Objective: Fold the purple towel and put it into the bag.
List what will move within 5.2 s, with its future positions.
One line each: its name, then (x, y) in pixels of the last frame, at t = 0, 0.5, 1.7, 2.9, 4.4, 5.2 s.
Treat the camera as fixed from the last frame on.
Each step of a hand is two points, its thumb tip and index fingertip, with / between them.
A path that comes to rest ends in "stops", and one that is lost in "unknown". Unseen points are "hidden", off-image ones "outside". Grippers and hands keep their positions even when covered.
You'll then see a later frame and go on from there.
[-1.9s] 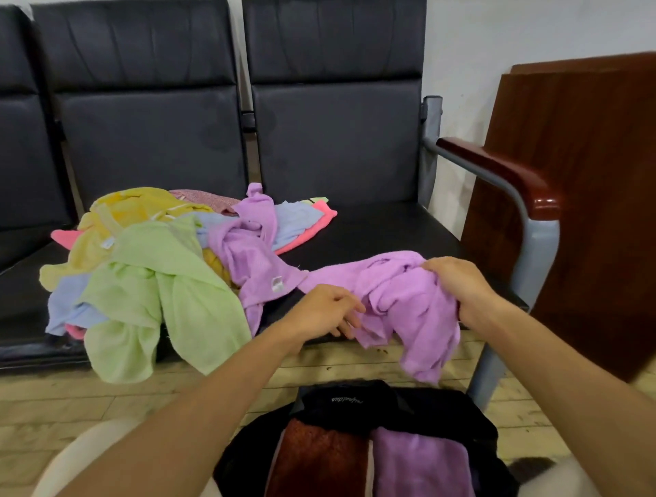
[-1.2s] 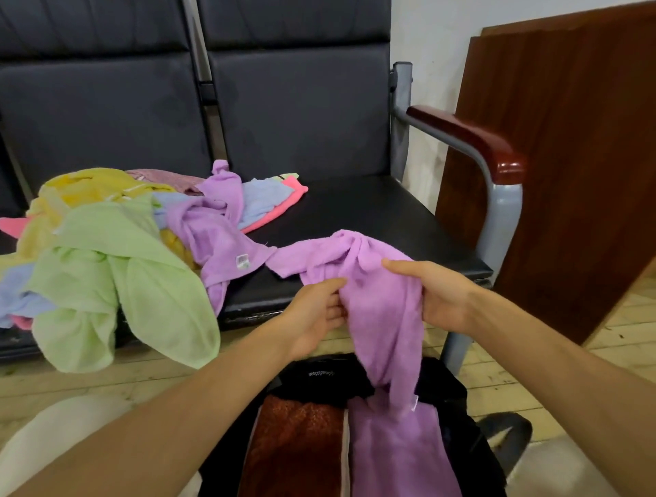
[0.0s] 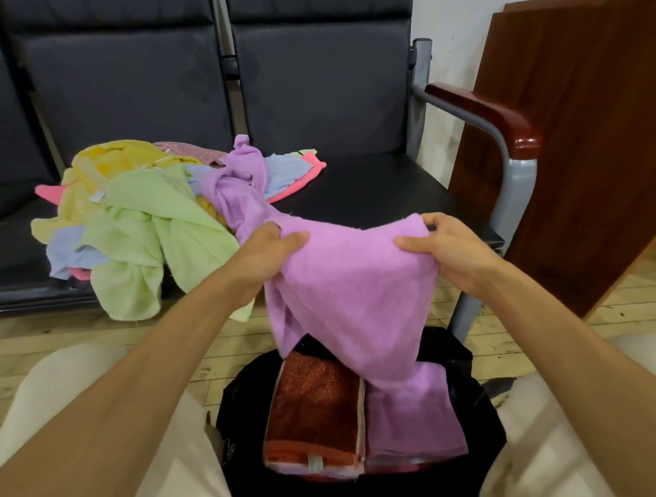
purple towel: (354, 292) (355, 333) (352, 229) (364, 234) (353, 213) (360, 229)
left hand: (307, 230)/(301, 230) (292, 283)/(276, 277) (208, 74)/(207, 69) (220, 66)/(225, 74) (260, 158)/(259, 163) (274, 231)/(281, 240)
right hand: (389, 243)/(401, 224) (400, 285)/(410, 287) (480, 67)/(495, 81) (529, 108)/(530, 91) (446, 154)/(428, 150) (459, 220)/(451, 225)

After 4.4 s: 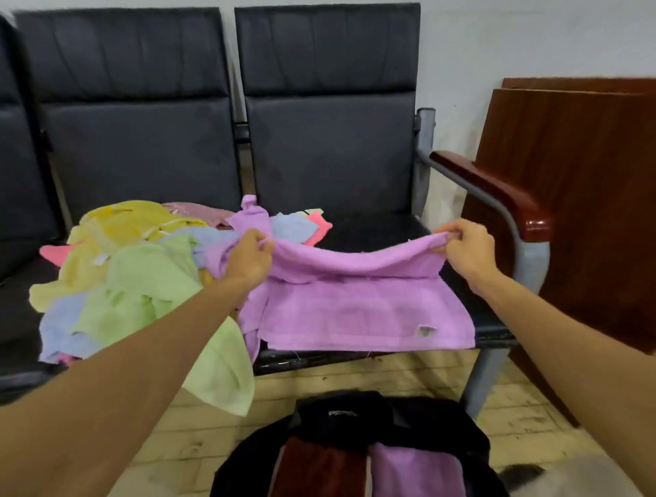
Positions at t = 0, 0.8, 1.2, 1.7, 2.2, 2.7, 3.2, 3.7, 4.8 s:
purple towel: (361, 297) (371, 332) (375, 328) (372, 329) (393, 326) (366, 331) (402, 326) (415, 341) (361, 404)
left hand: (267, 240)/(266, 243) (278, 317)/(285, 326) (290, 323)/(266, 317) (306, 337)/(278, 340) (322, 318)/(318, 314) (287, 279)/(287, 281) (360, 257)/(369, 261) (421, 297)/(426, 314) (339, 349)/(369, 359)
right hand: (456, 240)/(437, 233) (473, 311)/(464, 316) (460, 328)/(481, 318) (444, 307)/(455, 324) (470, 314)/(468, 311) (431, 318)/(430, 314) (425, 293)/(417, 303) (437, 277)/(407, 302) (393, 301)/(376, 303)

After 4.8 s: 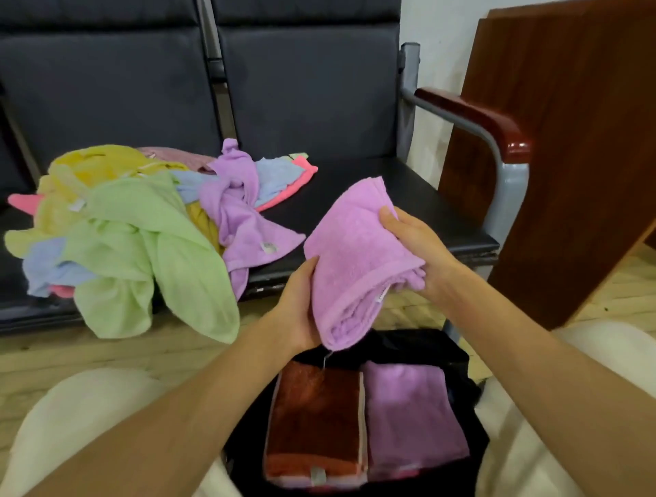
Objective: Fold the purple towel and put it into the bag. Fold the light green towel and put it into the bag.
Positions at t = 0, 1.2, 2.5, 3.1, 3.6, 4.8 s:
purple towel: (359, 261) (409, 411) (419, 424) stops
light green towel: (149, 246) (149, 246) (149, 246) (156, 247) (188, 215) (326, 280)
left hand: (332, 258)/(361, 265) (380, 396)/(370, 392) (206, 241)/(215, 233) (127, 241)/(138, 233) (209, 200)/(221, 203) (331, 210)/(352, 216)
right hand: (383, 206)/(366, 213) (435, 390)/(442, 399) (265, 237)/(264, 228) (173, 224)/(173, 231) (286, 174)/(272, 163) (334, 256)/(321, 273)

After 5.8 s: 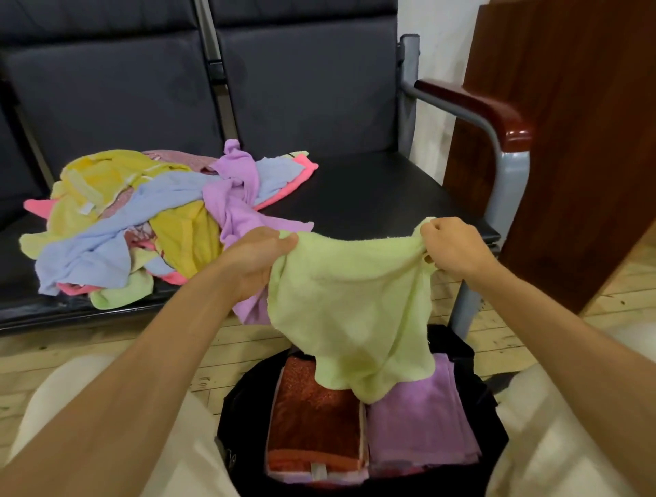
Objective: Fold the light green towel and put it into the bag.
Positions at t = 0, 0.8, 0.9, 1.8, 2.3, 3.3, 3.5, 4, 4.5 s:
light green towel: (354, 305) (332, 309) (336, 311) (353, 299) (375, 281) (366, 284) (361, 285) (361, 268) (360, 200)
left hand: (293, 237)/(295, 244) (313, 260)/(297, 248) (304, 249)/(284, 238) (297, 267)/(308, 242) (278, 213)/(281, 222) (241, 209)/(228, 211) (236, 207)/(230, 212) (244, 176)/(255, 178) (200, 35)/(223, 50)
right hand: (428, 227)/(427, 248) (395, 244)/(399, 252) (391, 244)/(388, 250) (396, 230)/(385, 246) (433, 216)/(418, 178) (442, 208)/(439, 171) (440, 200)/(438, 181) (456, 189)/(450, 160) (516, 38)/(514, 27)

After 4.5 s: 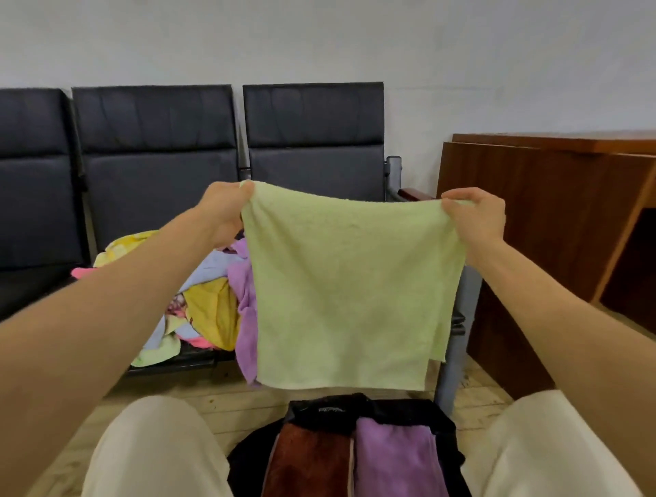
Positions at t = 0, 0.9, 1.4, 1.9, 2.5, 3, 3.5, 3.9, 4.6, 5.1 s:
light green towel: (348, 292) (335, 311) (337, 295) (335, 279) (340, 320) (348, 316) (347, 302) (343, 305) (350, 308) (353, 308)
left hand: (255, 189)/(267, 196) (250, 204)/(244, 207) (230, 192)/(233, 202) (243, 180)/(248, 189) (266, 274)/(272, 274) (298, 308)/(301, 308) (277, 277)/(278, 283) (272, 316)/(274, 323) (295, 304)/(282, 293) (303, 308)/(277, 297)
right hand: (444, 198)/(443, 191) (424, 230)/(423, 228) (434, 198)/(437, 199) (424, 188)/(417, 194) (400, 272)/(392, 278) (394, 300)/(386, 297) (407, 269)/(402, 267) (411, 309)/(408, 307) (404, 303)/(429, 300) (419, 285)/(421, 283)

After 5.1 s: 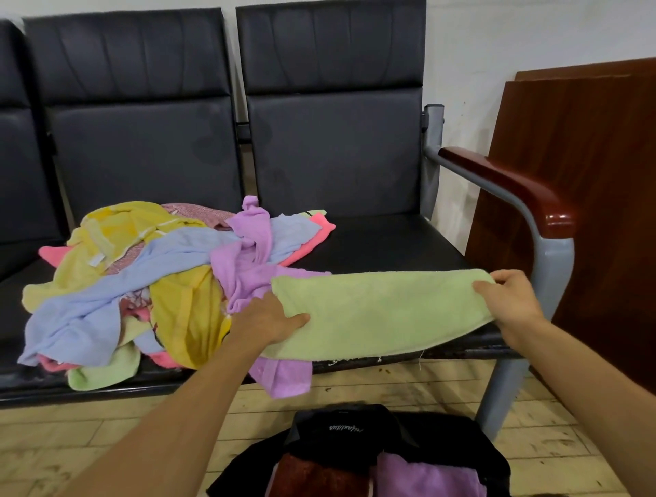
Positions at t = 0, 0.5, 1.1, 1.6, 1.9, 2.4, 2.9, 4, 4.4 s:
light green towel: (377, 313) (399, 312) (365, 318) (413, 325) (422, 331) (392, 321) (387, 335) outside outside
left hand: (308, 312)/(276, 293) (314, 279)/(313, 278) (261, 274)/(275, 276) (393, 273)/(385, 269) (438, 287)/(439, 303) (353, 321)/(365, 311) (347, 336)/(359, 342) (287, 475)/(289, 459) outside/(266, 490)
right hand: (475, 284)/(477, 281) (475, 311)/(481, 313) (449, 310)/(441, 307) (450, 310)/(441, 306) (455, 297)/(439, 303) (417, 296)/(425, 300) (418, 278)/(399, 287) outside/(371, 483) outside

